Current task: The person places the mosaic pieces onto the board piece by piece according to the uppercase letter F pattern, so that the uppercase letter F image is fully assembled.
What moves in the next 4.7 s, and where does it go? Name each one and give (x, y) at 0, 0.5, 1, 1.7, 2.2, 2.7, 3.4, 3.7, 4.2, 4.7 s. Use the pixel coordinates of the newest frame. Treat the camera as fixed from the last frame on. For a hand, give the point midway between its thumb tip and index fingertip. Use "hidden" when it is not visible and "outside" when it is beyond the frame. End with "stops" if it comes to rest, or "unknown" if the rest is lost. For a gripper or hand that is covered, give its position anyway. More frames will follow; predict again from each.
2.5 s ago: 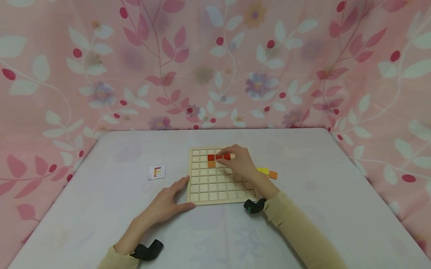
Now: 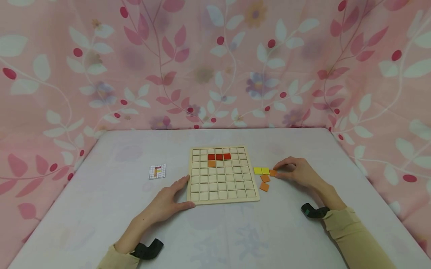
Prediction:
orange square tile: (273, 173) (273, 173) (272, 167) (244, 166) (226, 168) (214, 168) stops
right hand: (275, 174) (275, 173) (273, 167) (245, 165) (226, 167) (214, 168) stops

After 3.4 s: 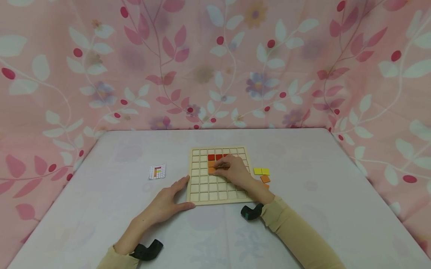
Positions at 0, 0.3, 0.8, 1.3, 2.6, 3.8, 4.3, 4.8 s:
right hand: (211, 171) (212, 170) (212, 170) (212, 170) (257, 171) (267, 177) stops

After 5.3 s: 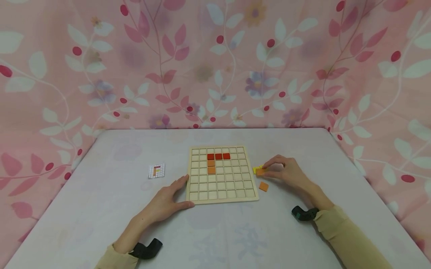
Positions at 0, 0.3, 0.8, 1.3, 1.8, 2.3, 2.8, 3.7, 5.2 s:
orange square tile: (260, 172) (250, 169) (232, 170) (217, 172) (213, 175) stops
right hand: (262, 172) (252, 169) (233, 170) (218, 173) (214, 176) (213, 178) (213, 178) (213, 178) (249, 173)

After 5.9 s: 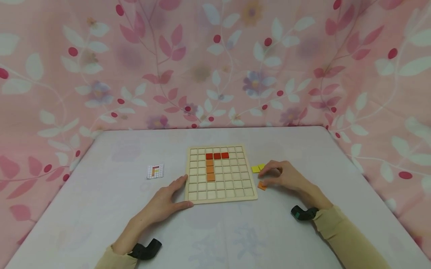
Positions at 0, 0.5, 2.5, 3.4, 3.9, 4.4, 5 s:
orange square tile: (262, 186) (261, 185) (230, 174) (211, 181) (211, 184) stops
right hand: (260, 180) (261, 184) (230, 174) (211, 181) (210, 184) stops

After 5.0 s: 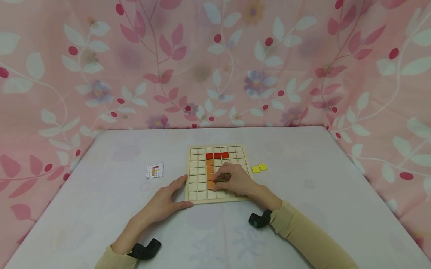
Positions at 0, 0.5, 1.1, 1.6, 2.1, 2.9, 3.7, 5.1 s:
yellow square tile: (255, 170) (255, 170) (255, 170) (255, 170) (255, 170) (256, 170) (256, 170) (238, 169)
right hand: (211, 187) (211, 187) (211, 186) (217, 177) (244, 167) (257, 170) (258, 170) (239, 168)

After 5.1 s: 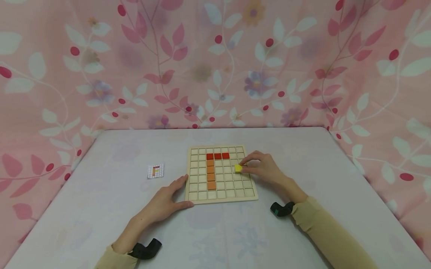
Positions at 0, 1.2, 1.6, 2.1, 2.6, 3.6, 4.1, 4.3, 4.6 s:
yellow square tile: (238, 169) (218, 170) stops
right hand: (239, 168) (218, 170) (219, 170) (219, 169) (219, 170) (244, 162) (263, 162) (265, 163) (264, 166)

